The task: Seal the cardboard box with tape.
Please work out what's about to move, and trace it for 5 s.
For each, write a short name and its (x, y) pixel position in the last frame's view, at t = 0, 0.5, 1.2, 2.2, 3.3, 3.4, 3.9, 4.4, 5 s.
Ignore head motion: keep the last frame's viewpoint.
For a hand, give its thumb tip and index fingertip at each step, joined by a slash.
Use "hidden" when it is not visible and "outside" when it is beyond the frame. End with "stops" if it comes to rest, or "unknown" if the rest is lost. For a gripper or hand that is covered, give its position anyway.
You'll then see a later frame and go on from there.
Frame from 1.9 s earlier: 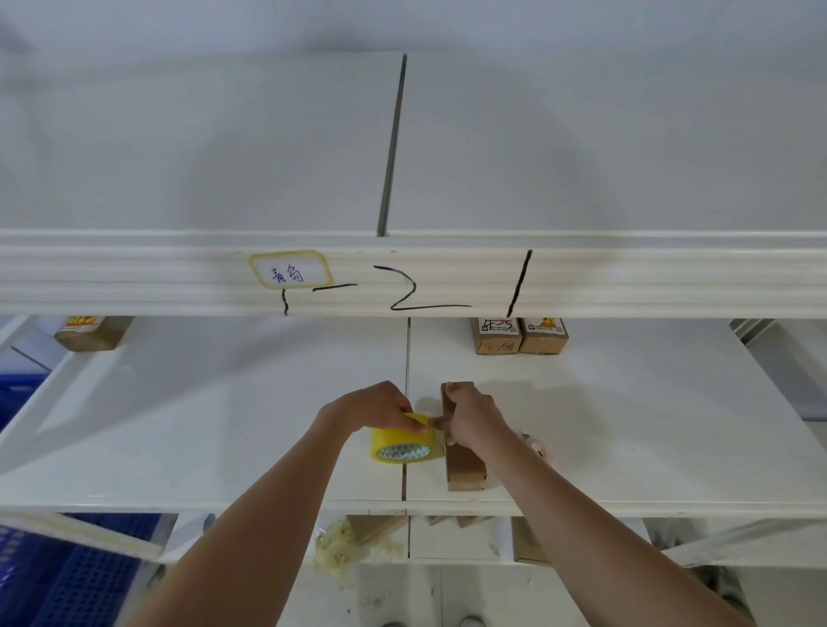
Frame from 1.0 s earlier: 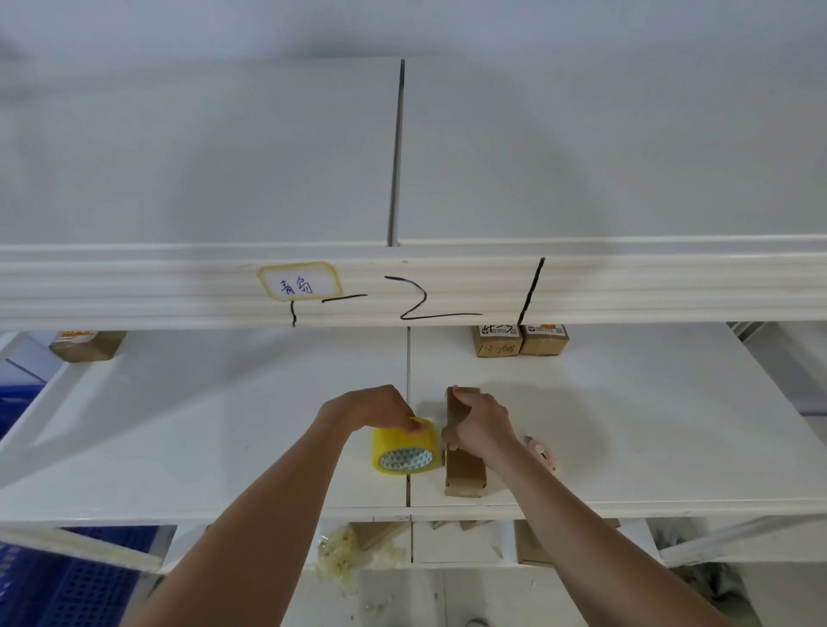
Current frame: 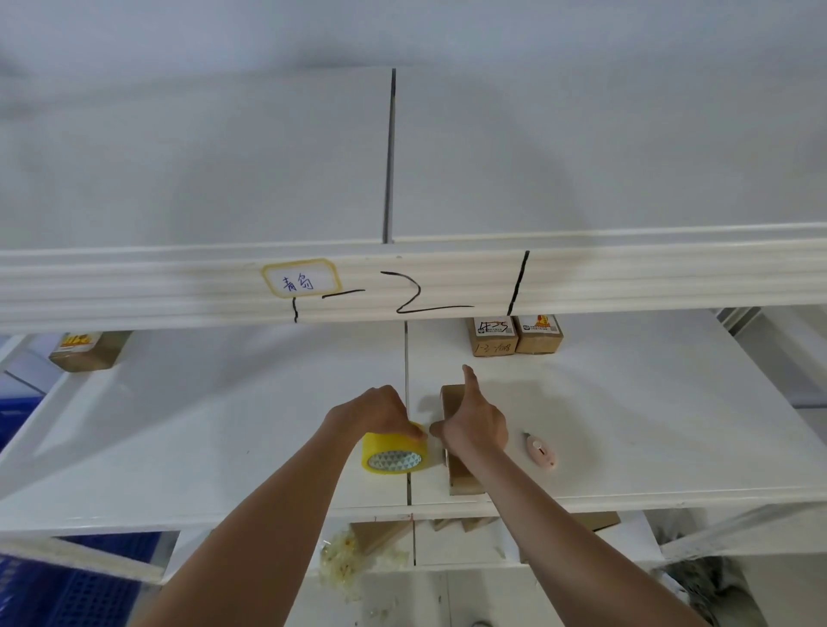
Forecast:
long cardboard box with label: (464, 440) (455, 434) (446, 447) (447, 435) (459, 418) (457, 421) (456, 425) (448, 445) (453, 418)
left hand: (424, 434)/(398, 425) (439, 429)/(403, 419) (424, 442)/(401, 416) (419, 426)/(383, 429) (421, 419)/(391, 423) (424, 420)/(391, 424) (432, 429)/(398, 425) (422, 441)/(394, 423) (417, 413)/(393, 426)
right hand: (436, 426)/(474, 365) (447, 419)/(465, 371) (433, 446)/(445, 391) (435, 442)/(451, 381) (452, 426)/(465, 365) (453, 430)/(463, 370) (461, 429)/(467, 378) (436, 433)/(465, 399) (440, 423)/(462, 372)

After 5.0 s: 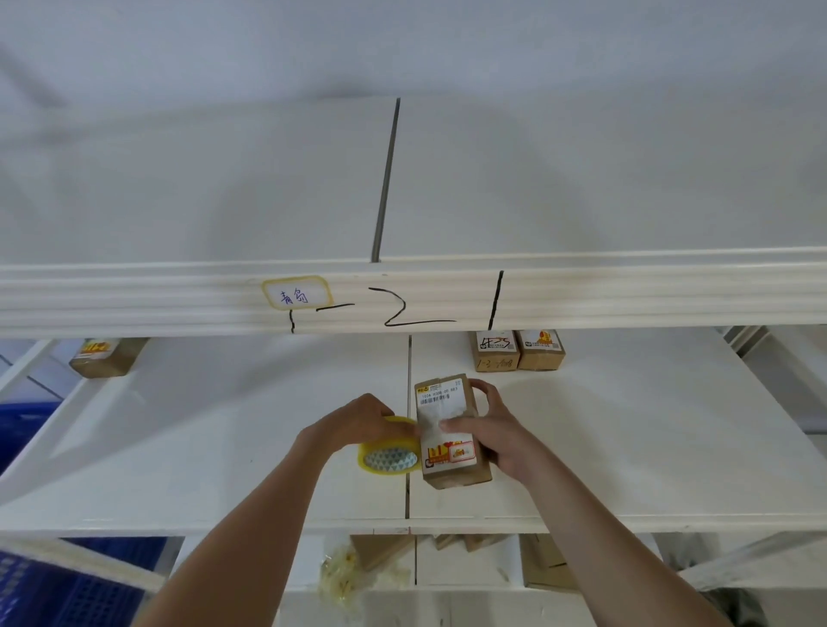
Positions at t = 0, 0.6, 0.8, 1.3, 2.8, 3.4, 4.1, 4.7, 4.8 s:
left hand: (416, 426)/(392, 438) (419, 427)/(399, 437) (418, 430)/(390, 440) (429, 424)/(402, 440) (419, 439)/(404, 444) (414, 419)/(392, 437) (430, 413)/(406, 423) (431, 433)/(407, 431) (432, 428)/(407, 433)
right hand: (438, 436)/(461, 387) (451, 438)/(468, 388) (455, 432)/(469, 381) (451, 427)/(455, 400) (427, 446)/(448, 423) (449, 431)/(462, 410) (449, 420)/(441, 404) (422, 438)/(437, 413) (427, 435)/(437, 414)

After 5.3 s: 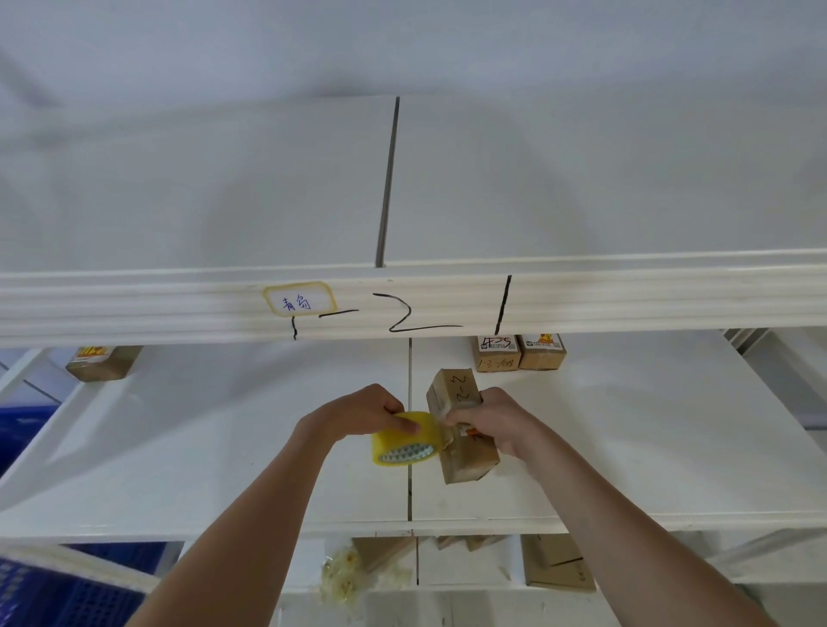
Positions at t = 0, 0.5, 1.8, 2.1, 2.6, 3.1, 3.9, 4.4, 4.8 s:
yellow tape roll: (406, 442) (390, 443) (398, 436) (386, 441) (388, 445) (401, 447) (405, 439) (404, 442) (410, 437)
long cardboard box with label: (461, 425) (461, 425) (459, 413) (446, 422) (449, 421) (461, 423) (476, 408) stops
left hand: (418, 425)/(399, 432) (415, 426)/(388, 435) (432, 412)/(401, 421) (419, 417)/(405, 419) (422, 420)/(403, 421) (416, 425)/(400, 433) (420, 414)/(402, 429) (420, 420)/(401, 428) (432, 413)/(411, 423)
right hand: (441, 423)/(450, 411) (444, 421)/(449, 412) (457, 401)/(449, 402) (421, 415)/(433, 405) (438, 416)/(446, 406) (451, 416)/(461, 408) (472, 400)/(472, 391) (471, 404)/(470, 391) (469, 399)/(461, 393)

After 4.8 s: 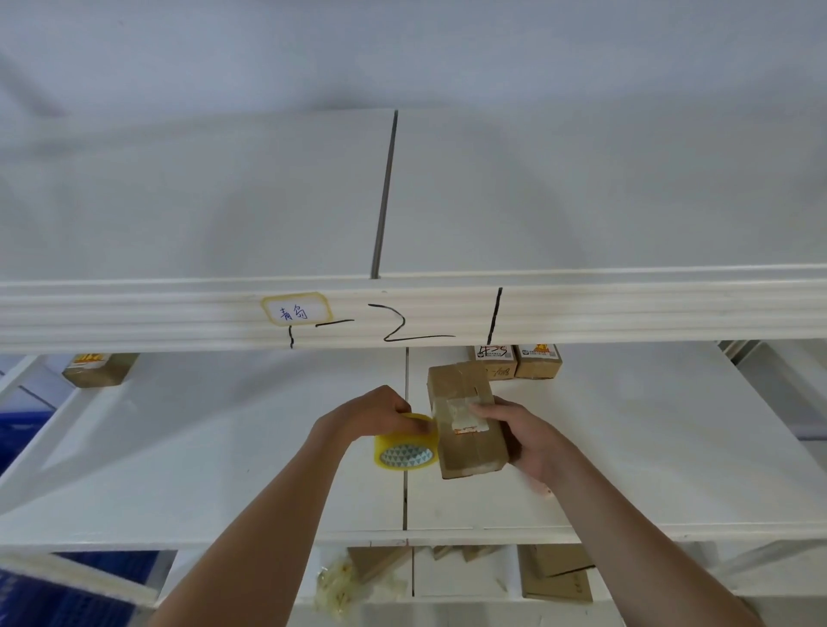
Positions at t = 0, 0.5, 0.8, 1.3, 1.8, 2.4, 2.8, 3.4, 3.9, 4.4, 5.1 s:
yellow tape roll: (406, 445) (395, 444) (392, 440) (399, 444) (380, 449) (397, 441) (392, 450) (396, 448) (397, 449) (393, 447) (389, 450)
long cardboard box with label: (467, 419) (456, 423) (452, 423) (458, 426) (455, 420) (447, 414) (447, 424) (459, 426) (461, 421) (467, 419) (461, 414)
left hand: (429, 421)/(407, 430) (425, 426)/(404, 431) (424, 429)/(404, 429) (412, 426)/(391, 439) (412, 428)/(377, 442) (427, 415)/(396, 429) (432, 424)/(407, 430) (419, 427)/(389, 434) (414, 423)/(379, 435) stops
right hand: (464, 407)/(457, 401) (453, 403)/(454, 409) (418, 423)/(470, 403) (435, 426)/(459, 418) (439, 418)/(451, 414) (446, 403)/(435, 407) (422, 432)/(434, 416) (446, 430)/(450, 423) (450, 422)/(452, 416) (453, 422)/(458, 414) (453, 410)/(455, 409)

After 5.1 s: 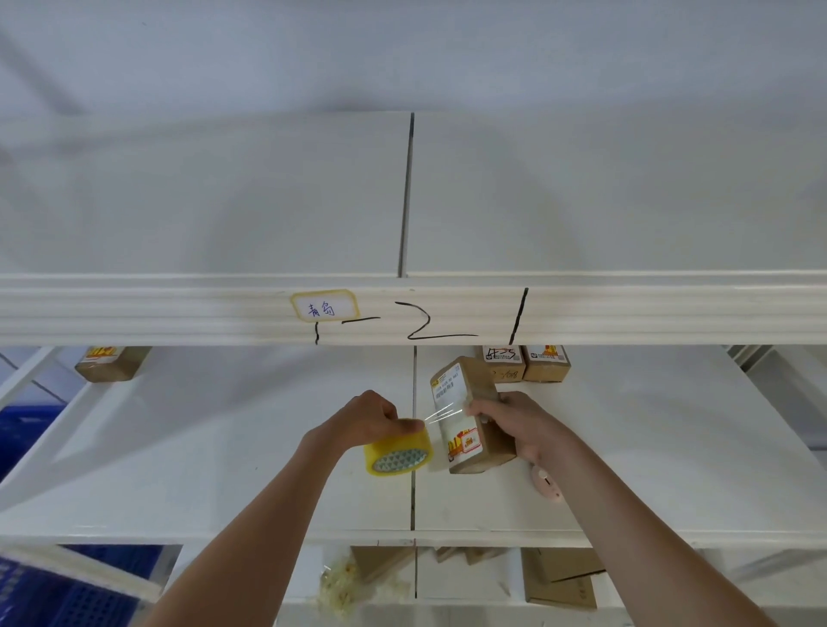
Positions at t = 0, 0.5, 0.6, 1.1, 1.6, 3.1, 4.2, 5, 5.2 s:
long cardboard box with label: (470, 415) (466, 408) (463, 411) (457, 416) (459, 424) (479, 424) (458, 428) (478, 429) (481, 430)
left hand: (420, 420)/(391, 433) (433, 415)/(417, 427) (431, 418)/(418, 429) (433, 421)/(412, 429) (430, 432)/(418, 432) (423, 424)/(404, 435) (439, 424)/(419, 428) (432, 426)/(406, 440) (430, 423)/(404, 440)
right hand: (463, 411)/(465, 410) (470, 402)/(458, 397) (467, 404)/(456, 399) (438, 415)/(453, 411) (430, 434)/(470, 408) (465, 424)/(473, 421) (429, 430)/(444, 416) (466, 429)/(469, 419) (471, 427)/(473, 423)

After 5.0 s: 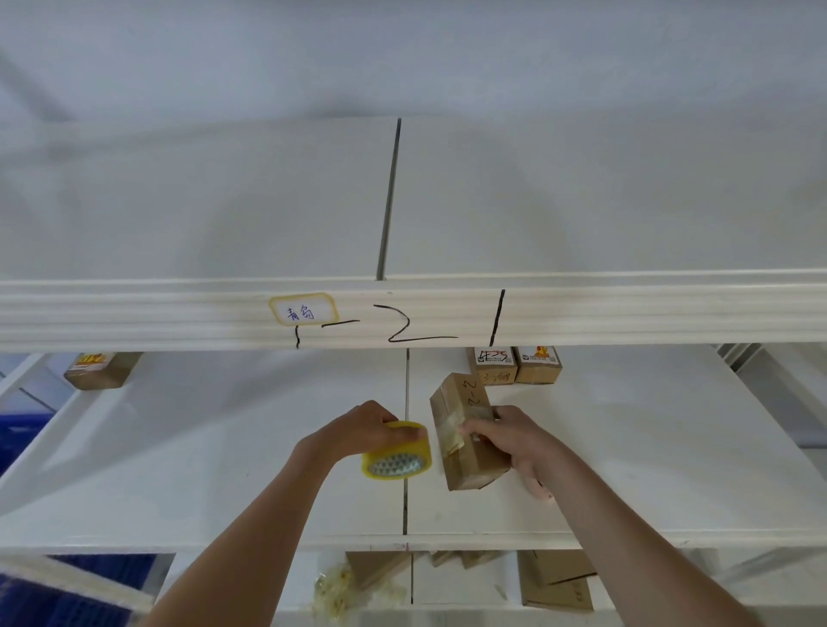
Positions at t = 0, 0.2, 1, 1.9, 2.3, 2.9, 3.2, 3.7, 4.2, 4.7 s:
yellow tape roll: (395, 452) (400, 454) (379, 459) (387, 468) (381, 473) (377, 470) (376, 474) (378, 470) stops
long cardboard box with label: (469, 432) (472, 433) (468, 427) (451, 444) (459, 455) (451, 464) (454, 467) (462, 465) stops
left hand: (423, 429)/(397, 444) (421, 427)/(395, 444) (408, 429)/(380, 442) (415, 445)/(391, 448) (415, 449)/(386, 451) (412, 448)/(378, 452) (403, 450)/(371, 460) (408, 448)/(381, 442) (413, 454)/(392, 448) (413, 452)/(388, 454)
right hand: (457, 432)/(460, 422) (462, 430)/(465, 426) (468, 419)/(463, 421) (462, 434)/(450, 436) (446, 446)/(457, 449) (440, 456)/(465, 453) (446, 459)/(471, 459) (455, 458)/(475, 460) (460, 455)/(487, 451) (532, 469)/(544, 471)

